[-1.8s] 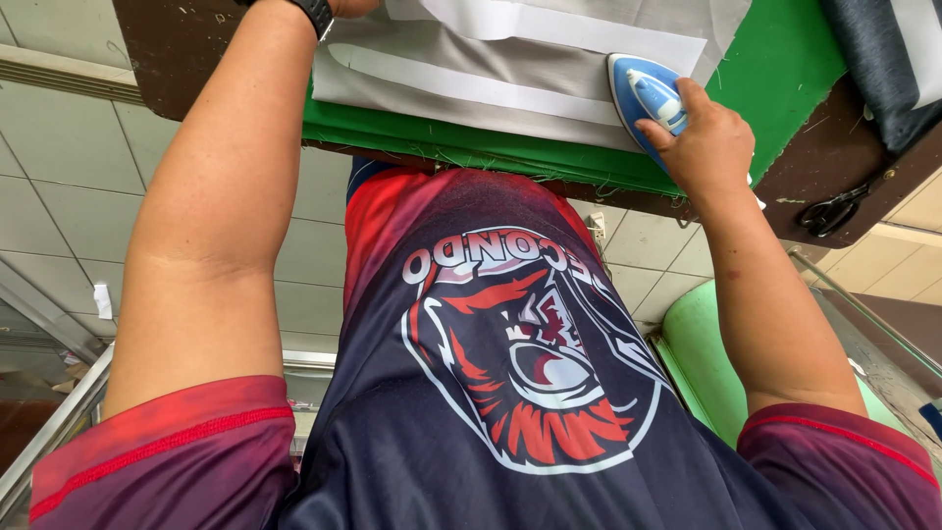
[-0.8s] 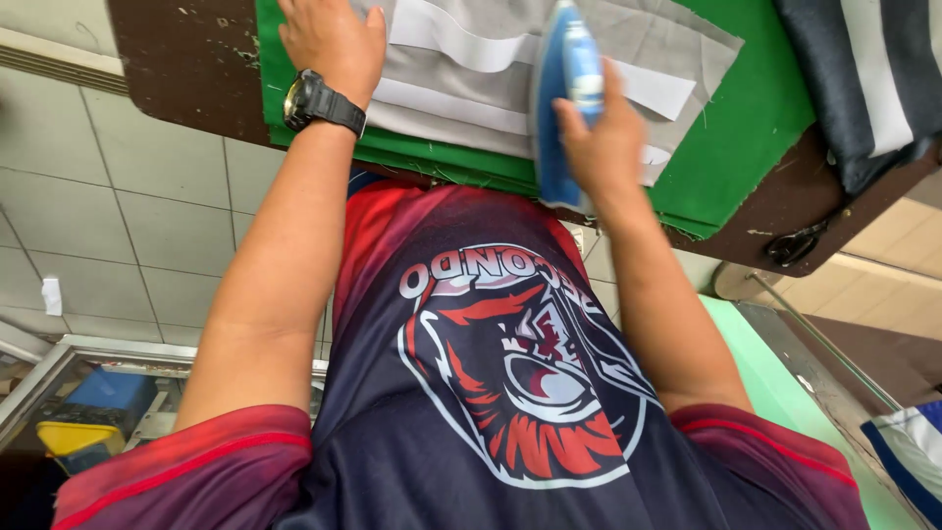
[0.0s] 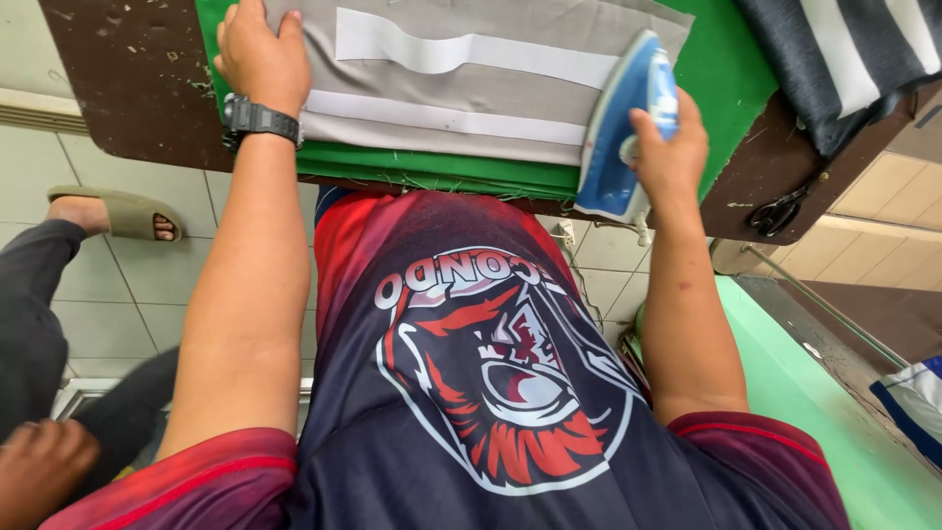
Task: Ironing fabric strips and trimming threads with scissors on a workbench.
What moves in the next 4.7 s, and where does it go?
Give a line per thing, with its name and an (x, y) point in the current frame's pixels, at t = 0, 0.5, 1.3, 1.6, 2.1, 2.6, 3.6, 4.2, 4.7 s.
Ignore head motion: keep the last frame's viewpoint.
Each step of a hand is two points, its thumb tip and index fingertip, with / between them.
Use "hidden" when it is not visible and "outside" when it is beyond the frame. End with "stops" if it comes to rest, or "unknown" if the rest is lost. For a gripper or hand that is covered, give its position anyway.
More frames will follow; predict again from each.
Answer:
blue and white iron: (629, 130) (706, 155) (706, 155) (706, 155) (706, 155) (706, 155) (706, 155) (693, 143) (701, 161)
grey fabric piece: (478, 74) (481, 84) (466, 75) (459, 74) (481, 84) (480, 71) stops
loose white fabric strip: (478, 50) (478, 50) (505, 58) (498, 47) (498, 47) (520, 50) (499, 42) (480, 36) (480, 36)
left hand: (290, 13)/(273, 19) (284, 14)/(259, 35) (283, 16)/(266, 28) (285, 38)/(257, 44) (282, 33)/(257, 50) (417, 65)/outside (288, 29)/(284, 47) (345, 40)/outside (508, 115)/(507, 46)
right hand: (637, 114)/(663, 90) (603, 99)/(631, 44) (654, 70)/(667, 64) (624, 39)/(662, 23) (677, 53)/(727, 25) (411, 40)/(432, 47) (390, 38)/(416, 26) (687, 91)/(733, 70) (723, 132)/(766, 107)

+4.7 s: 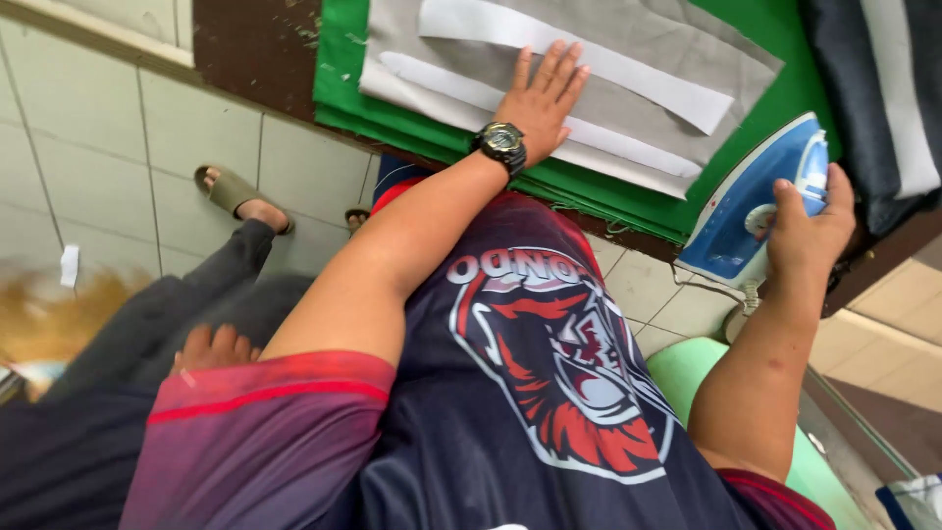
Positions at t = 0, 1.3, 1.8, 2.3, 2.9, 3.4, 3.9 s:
blue and white iron: (758, 206) (710, 175) (588, 102) (542, 87) (459, 48) (550, 103) (685, 196)
left hand: (574, 131)/(589, 66) (595, 137)/(614, 66) (527, 74)/(512, 2) (479, 55)/outside outside outside (403, 16)/outside
right hand: (785, 182)/(830, 167) (714, 168)/(758, 138) (586, 98)/(624, 58) (541, 82)/(577, 39) (457, 41)/outside (549, 110)/(581, 64) (698, 186)/(730, 170)

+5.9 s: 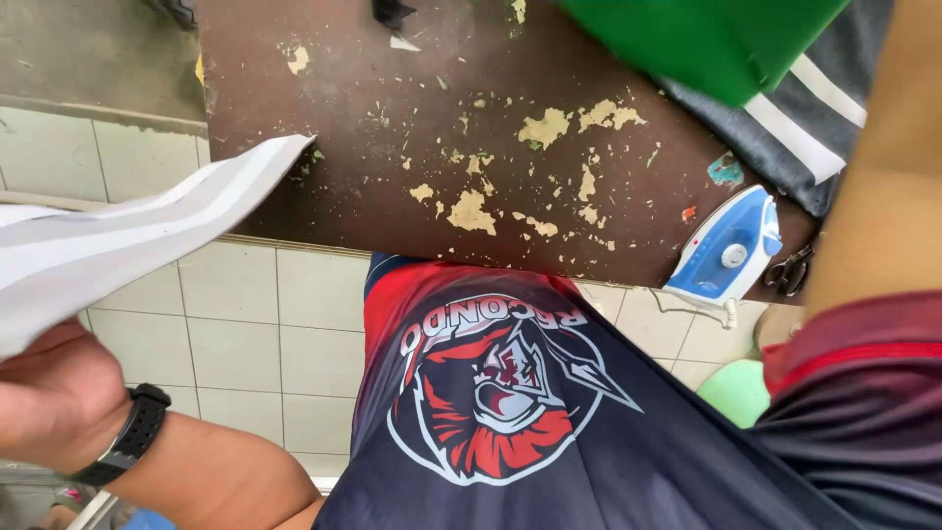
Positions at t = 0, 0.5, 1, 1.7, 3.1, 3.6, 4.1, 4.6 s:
blue and white iron: (729, 247) (729, 247) (729, 247) (725, 248) (531, 181) (475, 162) (423, 148) (417, 147)
grey fabric piece: hidden (189, 219) (381, 110) (483, 179) (487, 172) stops
loose white fabric strip: hidden (190, 79) (397, 78) (486, 165) stops

